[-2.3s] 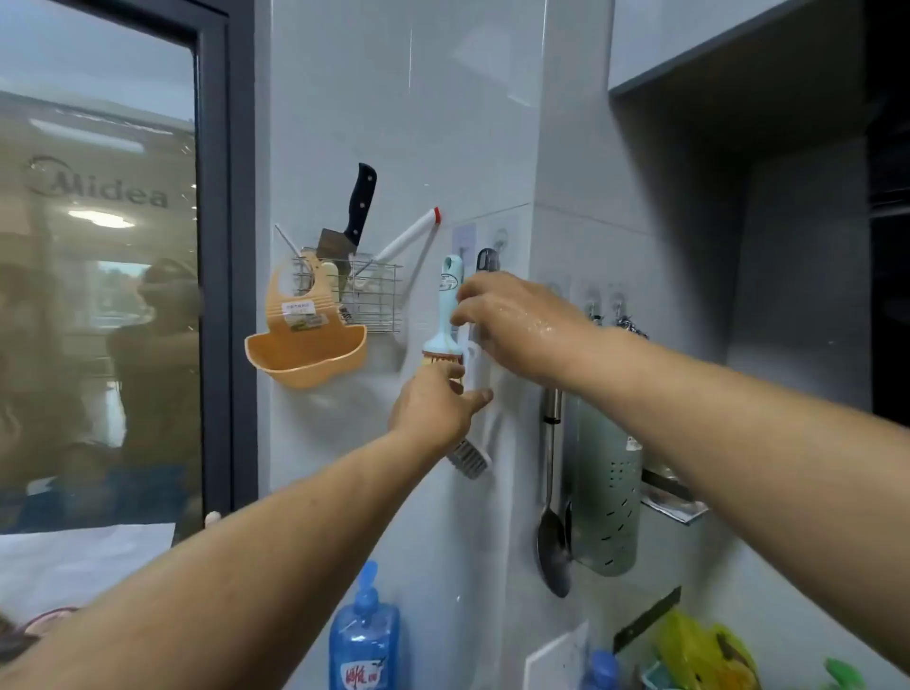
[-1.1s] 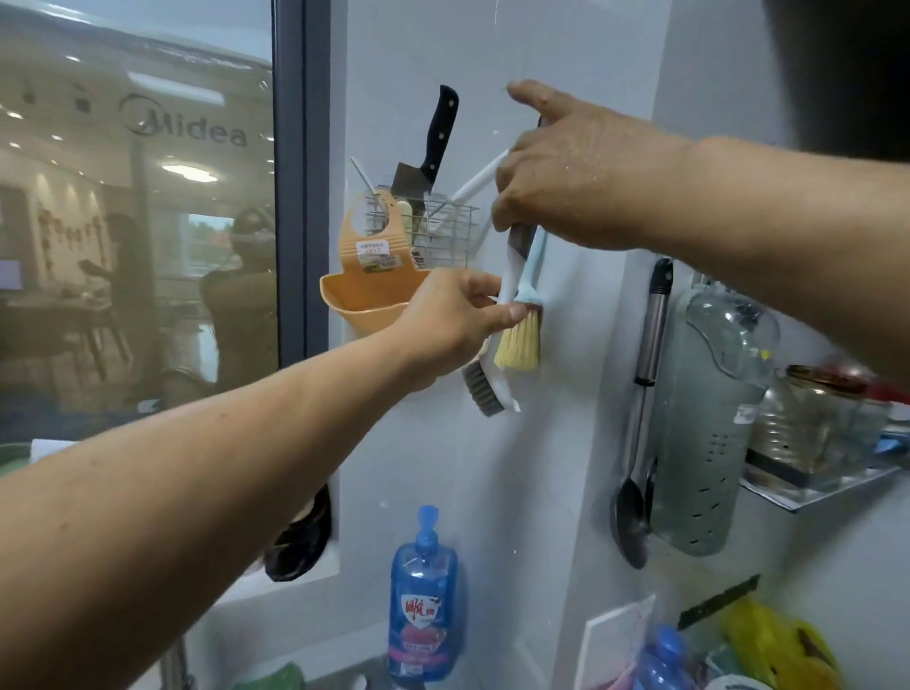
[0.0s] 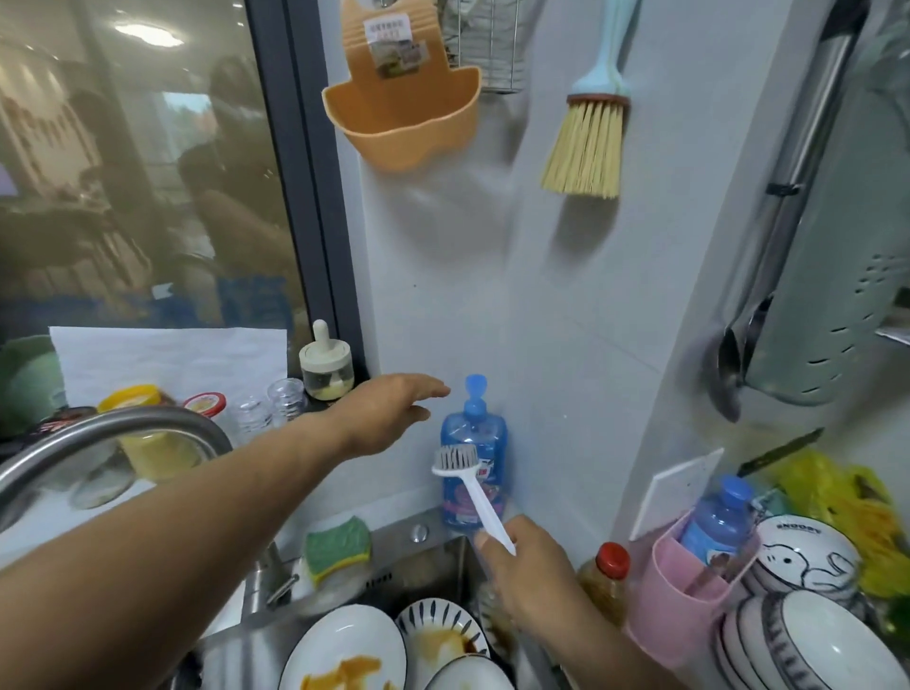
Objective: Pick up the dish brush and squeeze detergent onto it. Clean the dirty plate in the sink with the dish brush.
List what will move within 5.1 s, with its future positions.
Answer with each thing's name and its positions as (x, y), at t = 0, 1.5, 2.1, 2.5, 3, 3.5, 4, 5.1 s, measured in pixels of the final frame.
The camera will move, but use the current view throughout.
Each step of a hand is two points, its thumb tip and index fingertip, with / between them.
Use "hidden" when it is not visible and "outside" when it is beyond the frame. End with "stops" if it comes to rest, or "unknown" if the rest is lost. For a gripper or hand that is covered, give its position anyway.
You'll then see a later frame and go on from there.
white dish brush: (481, 501) (485, 469) (488, 462) (491, 462) (451, 573) (423, 645) (396, 645) (351, 674)
white plate with thin black rim: (346, 660) (346, 660) (346, 660) (346, 660) (346, 660) (346, 660) (339, 685) outside
left hand: (422, 406)/(446, 382) (416, 393)/(477, 373) (418, 405)/(479, 380) (417, 413)/(456, 376) outside outside outside outside
right hand: (483, 526)/(491, 545) (490, 481)/(485, 491) (491, 473)/(491, 485) (493, 479)/(490, 499) (453, 608)/(461, 631) (425, 673)/outside (409, 660)/(419, 684) (388, 689)/(337, 669)

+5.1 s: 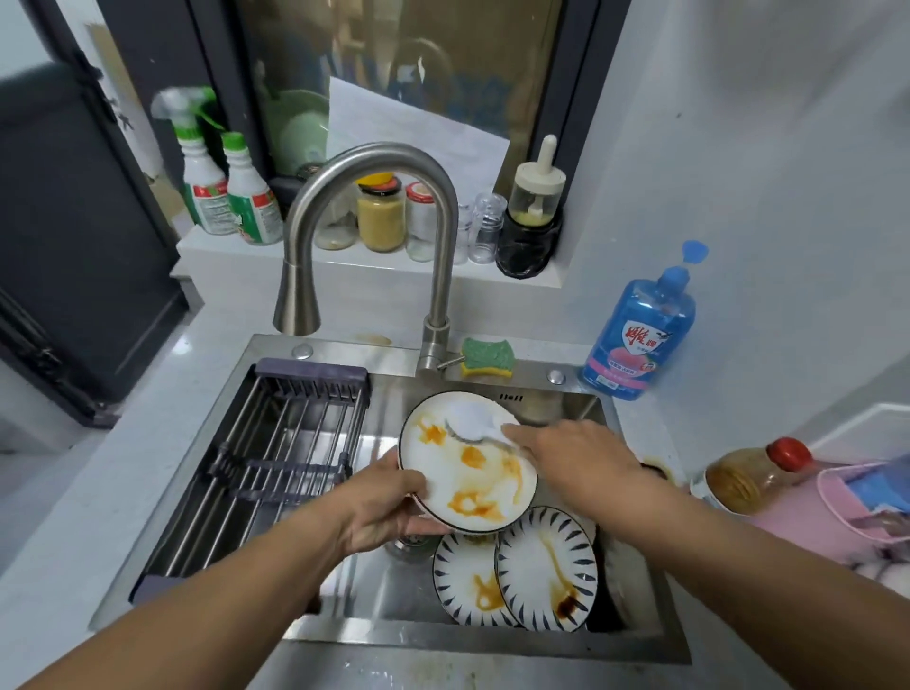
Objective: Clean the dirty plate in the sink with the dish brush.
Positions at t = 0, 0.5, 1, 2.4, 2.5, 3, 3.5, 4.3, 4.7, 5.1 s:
white dish brush: (500, 434) (463, 470) (475, 442) (455, 507) (474, 508) (474, 514) (469, 457) (520, 463) (491, 533) (525, 412)
white plate with thin black rim: (468, 462) (455, 468) (469, 464) (454, 448) (455, 451) (476, 469) (478, 492) (453, 477) stops
left hand: (432, 499)/(442, 460) (414, 514)/(430, 461) (423, 441)/(456, 456) (385, 395)/(417, 414) (386, 398)/(418, 418) (392, 412)/(438, 444) (395, 415)/(450, 446) (377, 413)/(404, 432) (391, 419)/(409, 438) (386, 411)/(420, 444)
right hand: (540, 449)/(499, 422) (498, 474)/(469, 455) (512, 446)/(474, 428) (483, 511)/(459, 501) (504, 509)/(486, 508) (506, 513)/(475, 497) (526, 453)/(468, 436) (561, 468)/(518, 459) (517, 528)/(488, 526) (520, 425)/(528, 442)

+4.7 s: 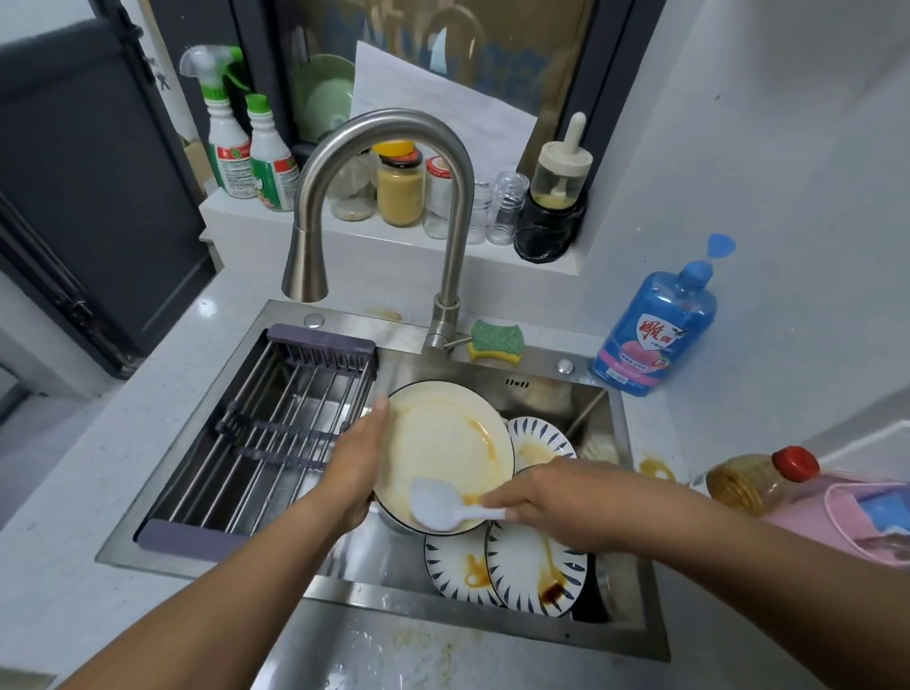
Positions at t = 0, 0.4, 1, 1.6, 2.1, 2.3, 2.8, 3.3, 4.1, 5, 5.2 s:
white dish brush: (476, 512) (523, 396) (538, 422) (475, 440) (487, 390) (514, 389) (469, 421) (500, 410) (520, 441) (536, 386) (536, 366)
white plate with thin black rim: (442, 455) (439, 457) (455, 458) (427, 472) (435, 449) (433, 441) (438, 427) (441, 442) (421, 438) (427, 412) (452, 427)
left hand: (389, 392)/(407, 412) (384, 384)/(417, 420) (445, 562)/(482, 471) (442, 483)/(441, 441) (443, 471)/(437, 425) (433, 460)/(429, 417) (407, 396)/(429, 402) (419, 420)/(432, 409) (404, 422)/(414, 408) (402, 432)/(415, 399) (417, 442)/(435, 409)
right hand: (502, 509)/(474, 505) (516, 409)/(523, 426) (519, 471)/(524, 469) (495, 445)/(473, 409) (507, 397)/(495, 386) (531, 395)/(524, 396) (493, 436)/(476, 404) (517, 416)/(507, 409) (533, 443)/(524, 439) (499, 415)/(508, 398) (498, 430)/(507, 382)

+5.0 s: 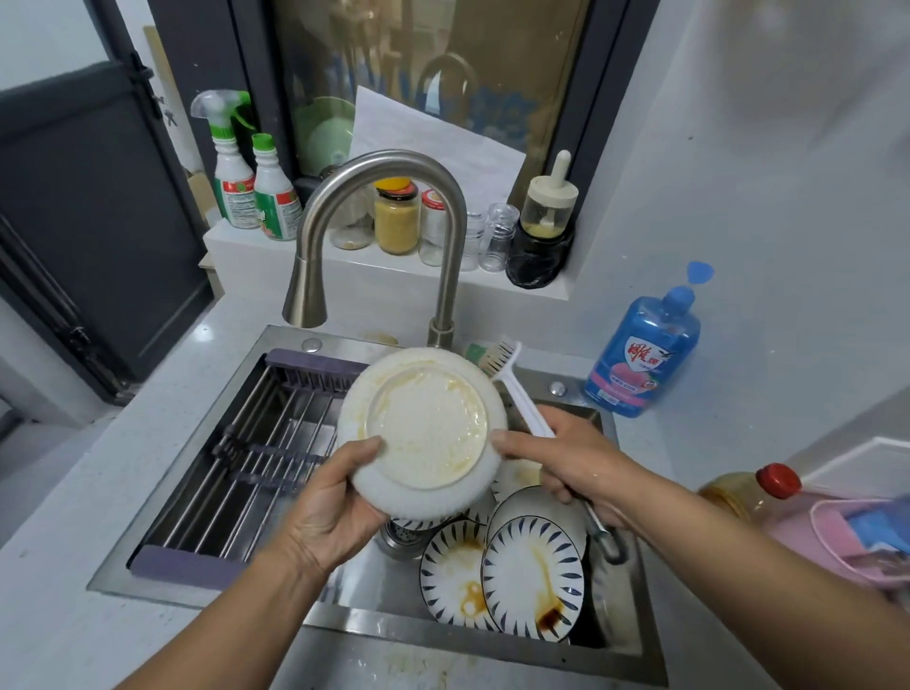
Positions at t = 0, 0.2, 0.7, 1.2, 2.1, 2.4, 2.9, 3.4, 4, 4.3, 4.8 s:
white dish brush: (528, 407) (527, 387) (474, 379) (525, 402) (534, 411) (527, 407) (527, 382) (526, 381) (496, 406) (499, 453) (532, 374)
white plate with thin black rim: (422, 432) (447, 447) (439, 463) (417, 439) (414, 420) (405, 410) (441, 453) (431, 438) (441, 438) (421, 436) (455, 433)
left hand: (399, 452)/(411, 421) (413, 461)/(430, 430) (437, 472)/(446, 425) (402, 445)/(395, 413) (393, 422)/(401, 418) (383, 417)/(395, 411) (427, 468)/(419, 431) (424, 463)/(415, 417) (409, 408)/(421, 402) (382, 401)/(406, 409) (383, 394)/(440, 405)
right hand: (492, 435)/(501, 418) (492, 450)/(499, 403) (487, 400)/(469, 359) (550, 409)/(525, 393) (569, 432)/(535, 399) (561, 426)/(528, 396) (557, 387)/(529, 372) (553, 386)/(526, 376) (519, 422)/(494, 393) (520, 461)/(501, 443) (497, 411)/(509, 411)

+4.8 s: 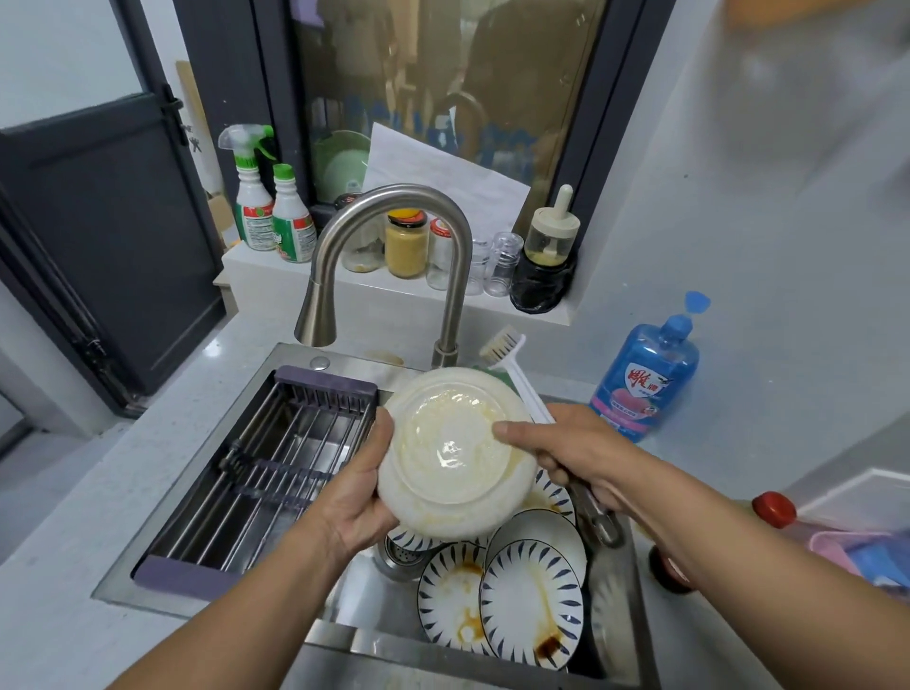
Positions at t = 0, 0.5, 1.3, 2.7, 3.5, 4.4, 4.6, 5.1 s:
white dish brush: (530, 397) (495, 410) (473, 452) (485, 485) (466, 476) (434, 491) (439, 492) (456, 485)
white plate with thin black rim: (455, 452) (454, 452) (481, 466) (423, 521) (392, 519) (336, 546) (326, 553) (330, 554)
left hand: (386, 412)/(441, 425) (419, 441)/(445, 439) (412, 419)/(446, 433) (394, 465)/(410, 457) (393, 563)/(390, 543) (376, 595)/(372, 578) (368, 601)/(365, 586) unknown
right hand: (496, 431)/(508, 432) (504, 481)/(510, 455) (493, 459)/(487, 464) (505, 494)/(494, 488) (466, 489)/(473, 510) (447, 490)/(465, 506) (451, 489)/(465, 505) (469, 483)/(478, 500)

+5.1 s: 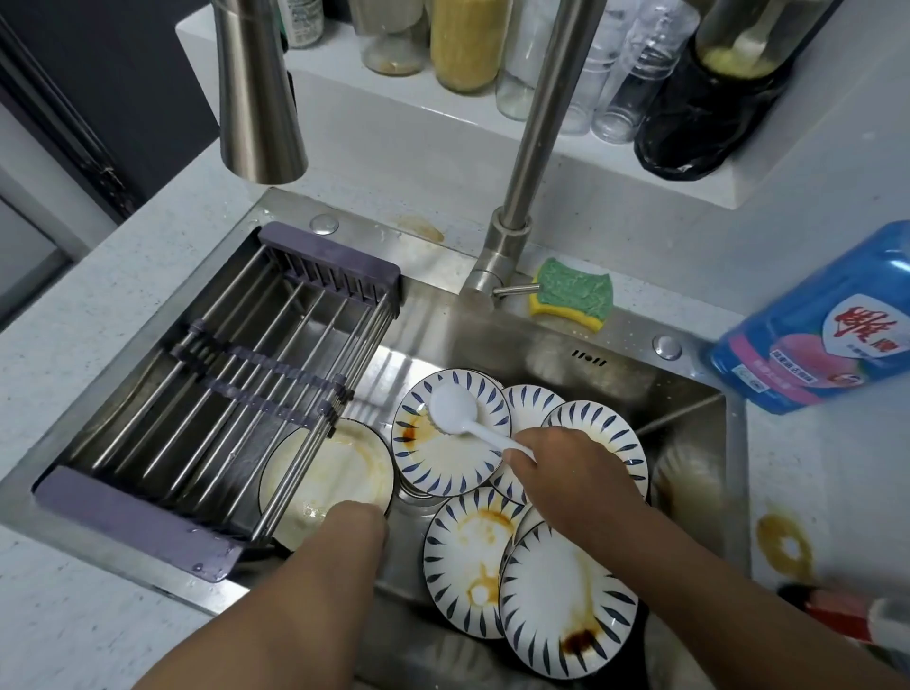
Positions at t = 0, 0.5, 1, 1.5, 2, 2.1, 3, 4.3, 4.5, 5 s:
white dish brush: (492, 435) (515, 401) (538, 405) (553, 403) (554, 425) (536, 417) (635, 547) (598, 686) (672, 520) (574, 617)
white plate with blue petal stripes: (451, 432) (453, 431) (453, 420) (458, 411) (519, 465) (533, 472) outside (359, 645) outside (384, 656)
right hand: (512, 438)/(521, 462) (536, 410)/(556, 442) (555, 415)/(571, 445) (569, 417)/(576, 443) (581, 443)/(566, 435) (568, 432)/(552, 423) (676, 605)/(648, 537) outside/(602, 658) (849, 645)/(690, 488) (625, 675)/(593, 608)

